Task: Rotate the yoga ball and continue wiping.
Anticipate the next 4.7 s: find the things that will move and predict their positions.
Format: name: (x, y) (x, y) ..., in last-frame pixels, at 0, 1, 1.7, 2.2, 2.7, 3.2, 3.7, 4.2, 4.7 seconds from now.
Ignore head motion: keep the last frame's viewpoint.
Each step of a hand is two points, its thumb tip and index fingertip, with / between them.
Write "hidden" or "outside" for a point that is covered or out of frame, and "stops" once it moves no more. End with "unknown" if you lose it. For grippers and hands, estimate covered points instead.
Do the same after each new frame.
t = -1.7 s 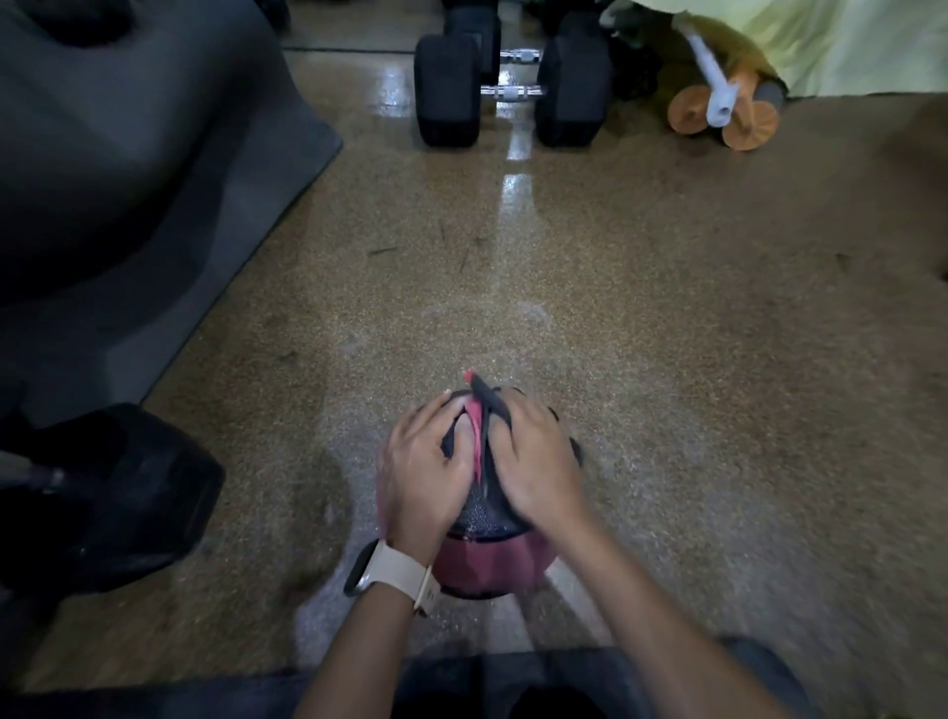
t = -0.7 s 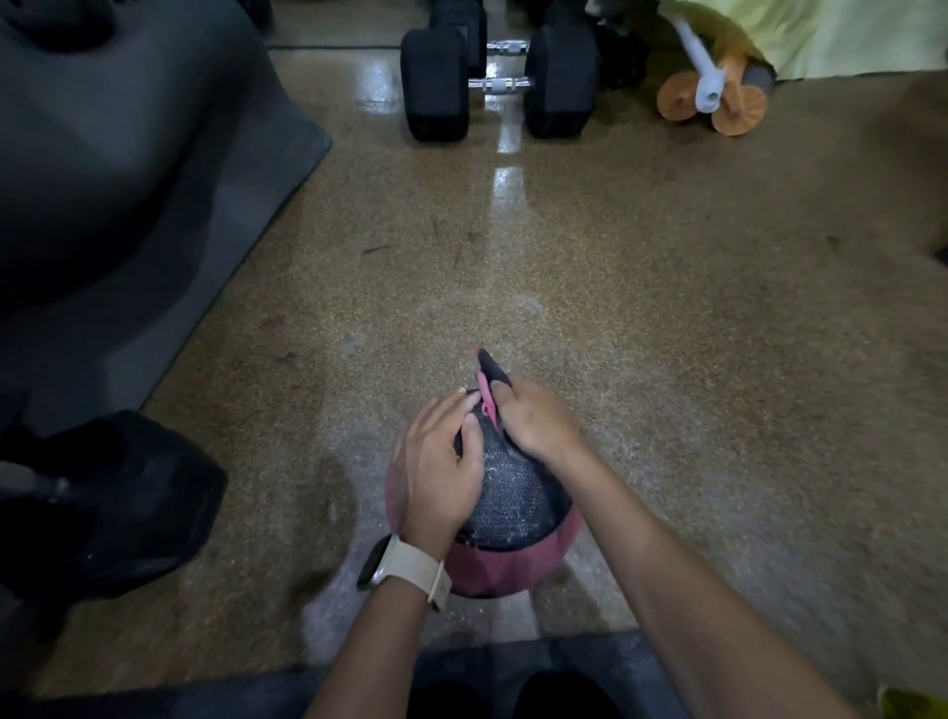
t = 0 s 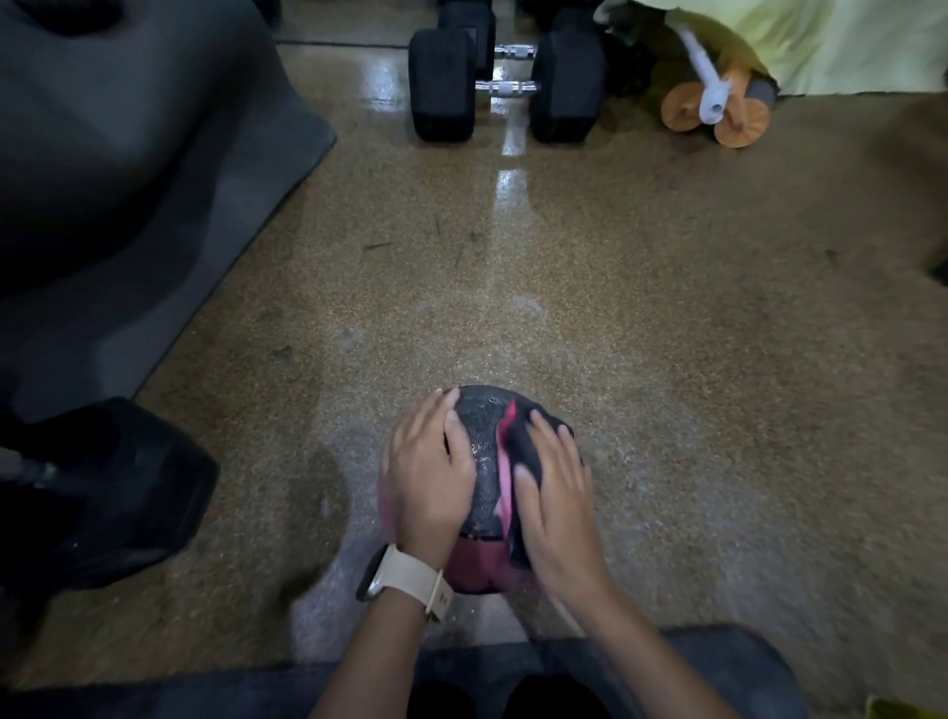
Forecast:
pink and black exercise ball: (478, 491) (495, 491) (488, 493) (500, 488) (495, 484) (493, 485) (499, 486) (491, 490) (489, 493)
black and pink cloth: (527, 467) (512, 393) (509, 416) (527, 401) (513, 389) (522, 429) (527, 450) (546, 469) (520, 414)
left hand: (447, 414)/(451, 391) (471, 403)/(483, 392) (482, 402)/(484, 390) (474, 399)/(486, 385) (462, 386)/(473, 388) (460, 417)/(463, 387) (473, 409)/(477, 389) (442, 422)/(438, 400) (482, 413)/(476, 392)
right hand: (521, 462)/(510, 419) (513, 382)/(512, 391) (506, 401)/(500, 397) (532, 384)/(521, 387) (509, 399)/(508, 388) (501, 441)/(500, 409) (529, 460)/(524, 420) (546, 474)/(540, 429) (529, 403)/(515, 394)

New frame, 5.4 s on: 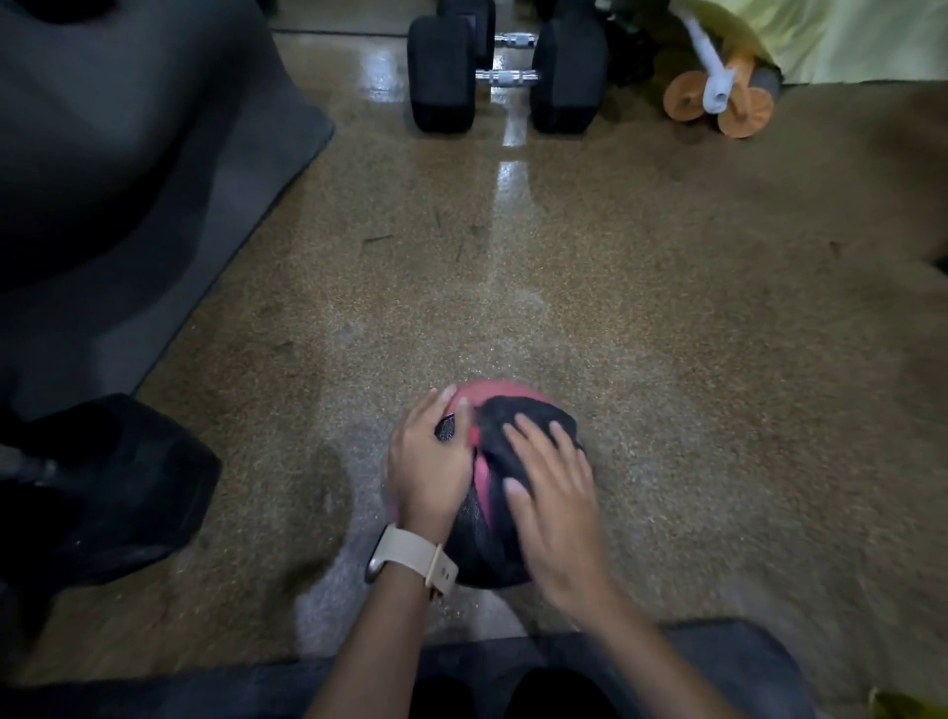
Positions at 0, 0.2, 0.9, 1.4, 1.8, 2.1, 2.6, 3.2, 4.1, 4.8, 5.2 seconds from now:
pink and black exercise ball: (487, 485) (492, 488) (486, 506) (508, 482) (484, 499) (487, 506) (474, 511) (480, 506) (485, 493) stops
black and pink cloth: (518, 445) (552, 418) (504, 433) (580, 420) (490, 409) (488, 417) (498, 458) (505, 406) (537, 402) (515, 435) (516, 455)
left hand: (464, 405)/(459, 387) (466, 410)/(461, 392) (432, 429)/(438, 421) (423, 417)/(463, 437) (457, 414)/(460, 395) (453, 419)/(458, 402) (441, 422)/(452, 401) (445, 422)/(452, 401) (456, 426)/(455, 393) (478, 406)/(480, 381) (464, 400)/(472, 390)
right hand: (513, 473)/(506, 426) (553, 391)/(534, 392) (520, 429)/(504, 409) (578, 410)/(547, 398) (491, 410)/(477, 387) (484, 433)/(481, 412) (483, 496)/(485, 441) (512, 397)/(505, 392) (541, 394)/(529, 393) (505, 440)/(505, 402) (508, 478)/(509, 427)

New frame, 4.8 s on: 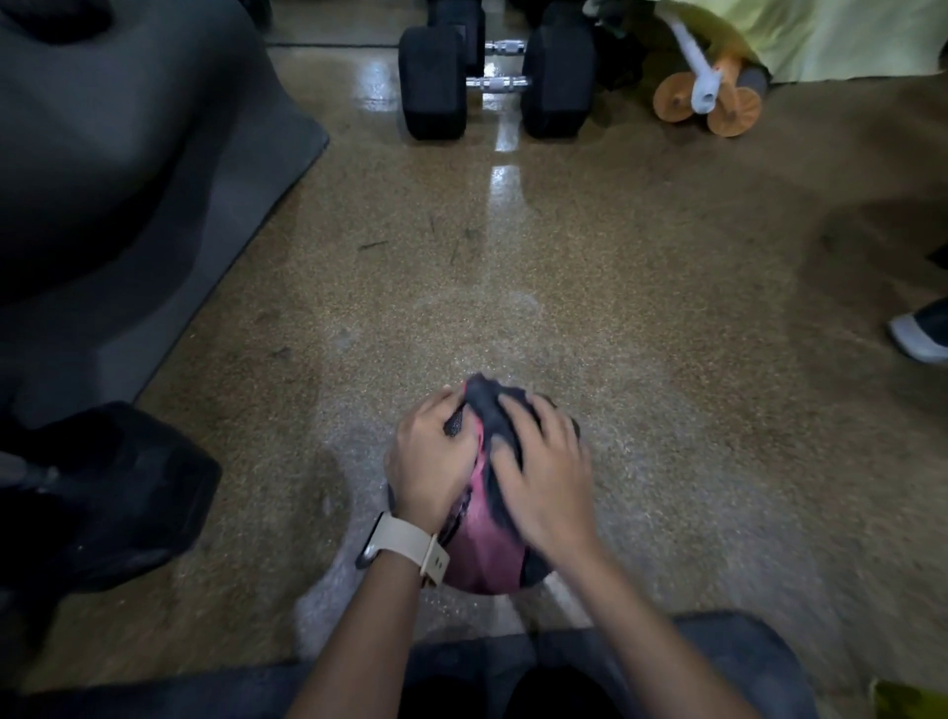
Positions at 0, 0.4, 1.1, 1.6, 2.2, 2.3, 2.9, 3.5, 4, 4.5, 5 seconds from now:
black and pink cloth: (507, 433) (508, 453) (531, 396) (517, 437) (508, 431) (512, 400) (505, 435) (557, 422) (464, 391) (473, 381) (459, 399)
left hand: (470, 406)/(473, 381) (456, 399)/(465, 391) (464, 417)/(463, 389) (473, 387)/(479, 376) (474, 419)/(466, 390) (481, 422)/(468, 393) (463, 417)/(463, 392) (410, 413)/(431, 418) (440, 402)/(438, 394) (440, 425)/(441, 402) (432, 427)/(434, 398)
right hand: (496, 438)/(497, 401) (499, 475)/(500, 425) (527, 396)/(516, 384) (496, 476)/(500, 428) (502, 444)/(500, 411) (520, 401)/(512, 395) (495, 461)/(489, 424) (555, 404)/(514, 414) (471, 390)/(459, 378) (472, 373)/(470, 387) (461, 402)/(461, 387)

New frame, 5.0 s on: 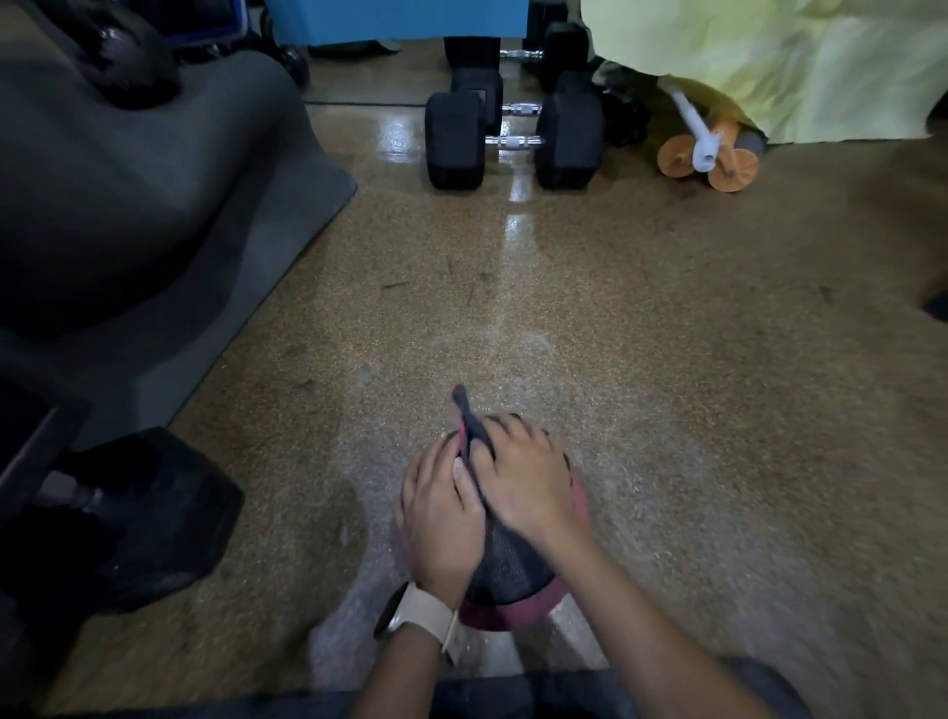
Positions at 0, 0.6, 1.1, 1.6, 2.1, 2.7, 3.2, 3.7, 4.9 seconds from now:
pink and black exercise ball: (495, 529) (482, 541) (485, 547) (492, 547) (490, 539) (503, 535) (501, 535) (500, 536) (512, 548)
black and pink cloth: (480, 436) (499, 477) (507, 486) (496, 452) (516, 437) (527, 463) (524, 494) (533, 521) (581, 479)
left hand: (455, 461)/(455, 434) (443, 466)/(450, 432) (467, 468)/(470, 438) (478, 468)/(480, 455) (476, 452)/(480, 432) (484, 469)/(479, 441) (473, 438)/(477, 431) (478, 440)/(468, 432) (432, 470)/(452, 481)
right hand: (482, 439)/(481, 424) (488, 517)/(482, 470) (496, 492)/(492, 454) (508, 444)/(498, 435) (518, 446)/(510, 435) (510, 494)/(511, 462) (506, 529)/(511, 475) (525, 539)/(532, 482) (559, 449)/(533, 471)

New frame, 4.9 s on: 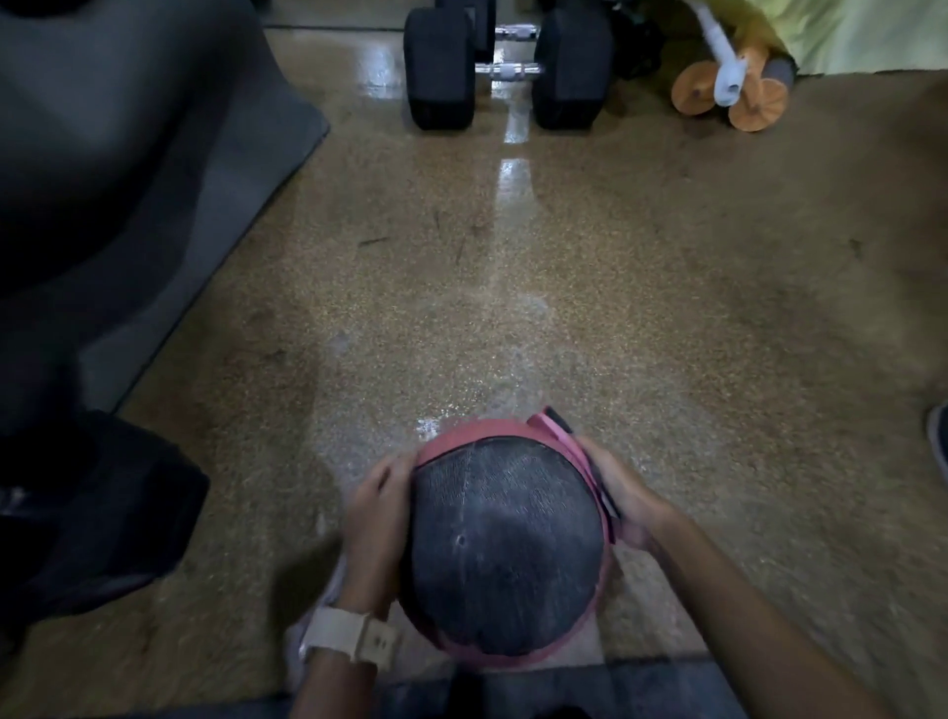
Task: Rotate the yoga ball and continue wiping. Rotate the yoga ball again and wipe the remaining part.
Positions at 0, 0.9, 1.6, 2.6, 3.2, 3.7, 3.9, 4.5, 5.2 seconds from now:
pink and black exercise ball: (505, 543) (487, 532) (485, 544) (474, 544) (469, 543) (471, 539) (471, 542) (465, 540) (475, 546)
black and pink cloth: (584, 463) (495, 450) (513, 444) (518, 515) (558, 501) (557, 463) (497, 460) (500, 508) (516, 444)
left hand: (413, 456)/(436, 467) (469, 438)/(472, 434) (479, 451)/(464, 419) (456, 453)/(449, 424) (445, 457)/(439, 429) (459, 445)/(449, 420) (455, 448)/(449, 422) (433, 452)/(432, 427) (455, 456)/(448, 429)
right hand: (558, 429)/(528, 453) (496, 468)/(486, 427) (506, 477)/(504, 441) (509, 539)/(503, 478) (552, 486)/(528, 473) (549, 442)/(527, 435) (482, 469)/(469, 436) (485, 544)/(475, 472) (504, 458)/(500, 433)

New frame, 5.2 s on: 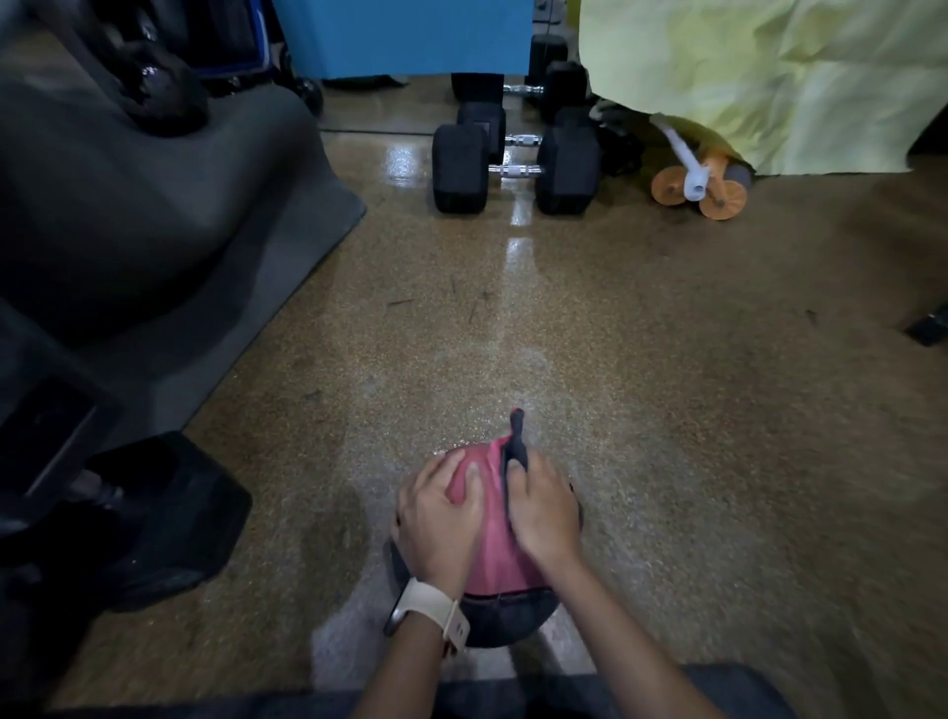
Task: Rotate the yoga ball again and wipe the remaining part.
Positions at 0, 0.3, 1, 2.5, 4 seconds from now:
black and pink cloth: (518, 463) (538, 499) (518, 516) (522, 450) (532, 497)
left hand: (471, 467)/(464, 451) (461, 482)/(448, 455) (473, 449)/(469, 438) (501, 459)/(481, 438) (481, 449)/(465, 432)
right hand: (509, 472)/(506, 455) (537, 490)/(521, 475) (504, 534)/(503, 488) (532, 437)/(518, 440) (508, 539)/(532, 489)

